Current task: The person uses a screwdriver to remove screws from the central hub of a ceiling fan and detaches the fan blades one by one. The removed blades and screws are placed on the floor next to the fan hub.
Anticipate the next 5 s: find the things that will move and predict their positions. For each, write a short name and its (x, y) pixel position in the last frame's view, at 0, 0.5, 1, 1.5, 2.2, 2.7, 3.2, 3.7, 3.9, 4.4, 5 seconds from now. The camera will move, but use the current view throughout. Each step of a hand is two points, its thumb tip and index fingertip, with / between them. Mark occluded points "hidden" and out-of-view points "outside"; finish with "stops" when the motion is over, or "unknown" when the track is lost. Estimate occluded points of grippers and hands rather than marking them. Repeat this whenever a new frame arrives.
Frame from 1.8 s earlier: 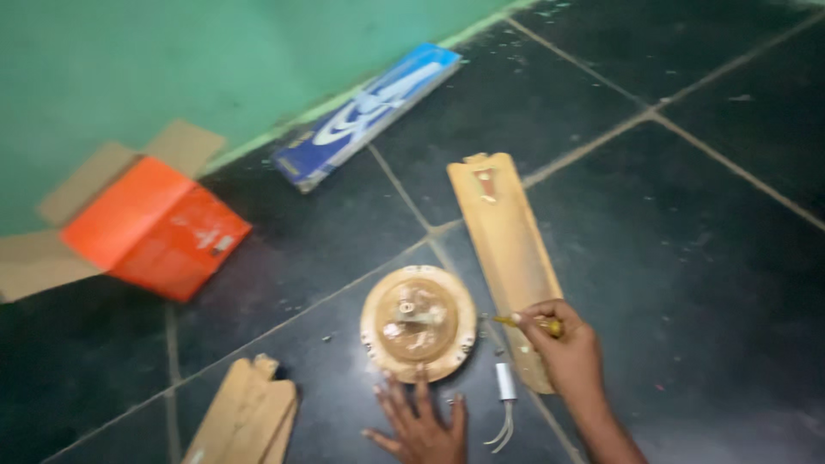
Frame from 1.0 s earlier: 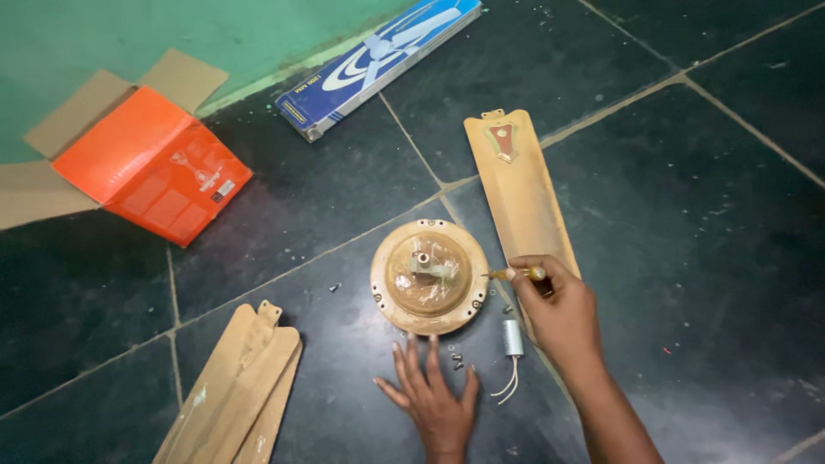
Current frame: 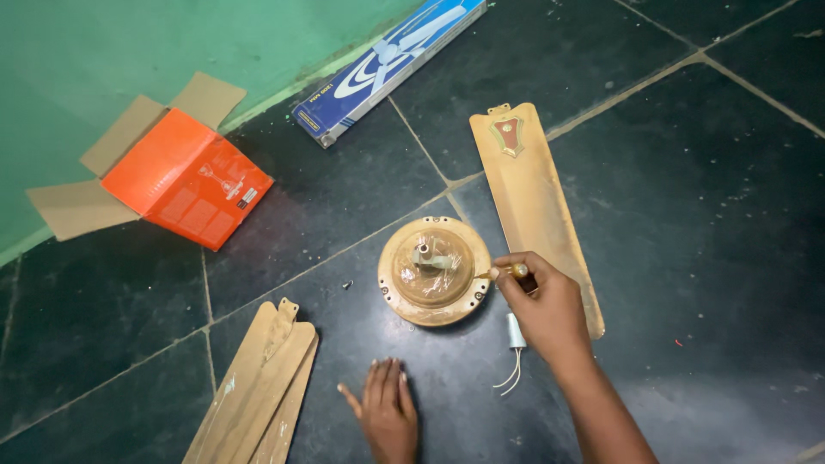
yellow-handled screwdriver: (508, 271) (510, 274) (504, 281) (500, 283) (488, 288) (483, 280) (488, 282) (476, 299) (477, 301) (484, 301) (469, 275)
left hand: (404, 376)/(395, 360) (418, 355)/(374, 330) (464, 328)/(388, 320) (457, 324)/(398, 312) (455, 324)/(397, 312) (455, 325)/(399, 312) (458, 327)/(398, 311) (456, 328)/(398, 312) (456, 328)/(398, 312) (456, 329)/(396, 313) (446, 329)/(388, 317)
right hand: (496, 273)/(498, 265) (498, 278)/(503, 268) (490, 285)/(496, 276) (485, 288)/(490, 279) (473, 292)/(482, 283) (461, 284)/(482, 281) (476, 283)/(486, 279) (465, 303)/(471, 291) (465, 307)/(475, 297) (477, 309)/(484, 297) (465, 284)/(457, 264)

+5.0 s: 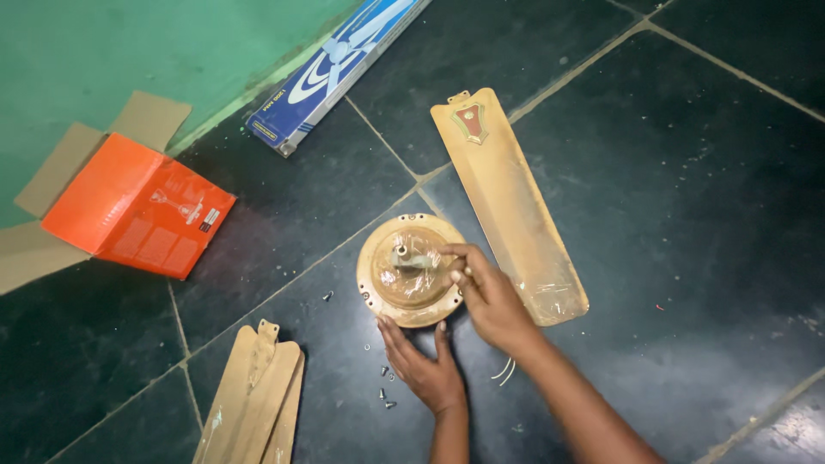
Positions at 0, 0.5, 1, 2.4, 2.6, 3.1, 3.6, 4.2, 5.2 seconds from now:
yellow-handled screwdriver: (459, 266) (459, 284) (457, 272) hidden hidden hidden hidden hidden (469, 259)
left hand: (443, 322)/(384, 318) (442, 324)/(383, 318) (437, 325)/(385, 316) (447, 322)/(382, 319) (444, 322)/(378, 318) (442, 325)/(381, 319) (448, 323)/(381, 319) (445, 322)/(380, 317) (441, 329)/(406, 322)
right hand: (455, 275)/(446, 256) (467, 251)/(481, 291) (465, 246)/(456, 259) (482, 320)/(482, 319) (470, 320)/(472, 319) (455, 327)/(462, 329) (470, 318)/(474, 319) (478, 315)/(476, 312) (467, 265)/(464, 248)

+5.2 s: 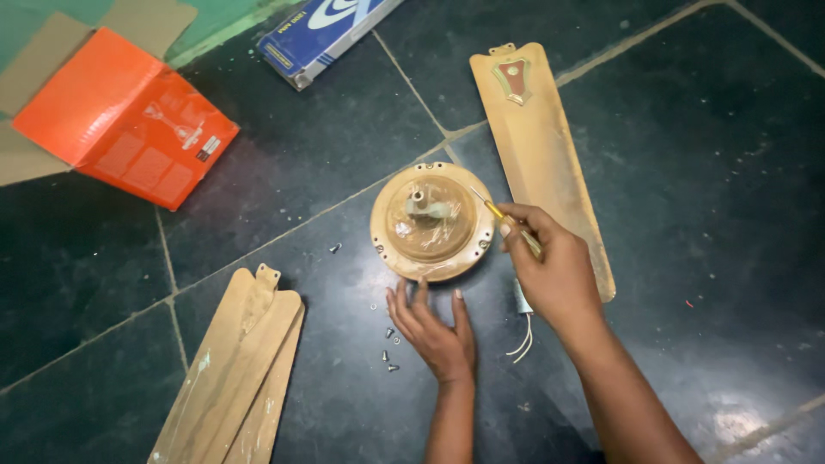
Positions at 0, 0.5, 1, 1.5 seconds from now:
yellow-handled screwdriver: (508, 222) (504, 243) (525, 250) (502, 265)
left hand: (457, 292)/(421, 281) (456, 296)/(411, 284) (452, 297)/(415, 284) (435, 301)/(415, 291)
right hand: (506, 228)/(503, 209) (508, 254)/(506, 235) (536, 259)/(535, 249) (504, 271)/(500, 261)

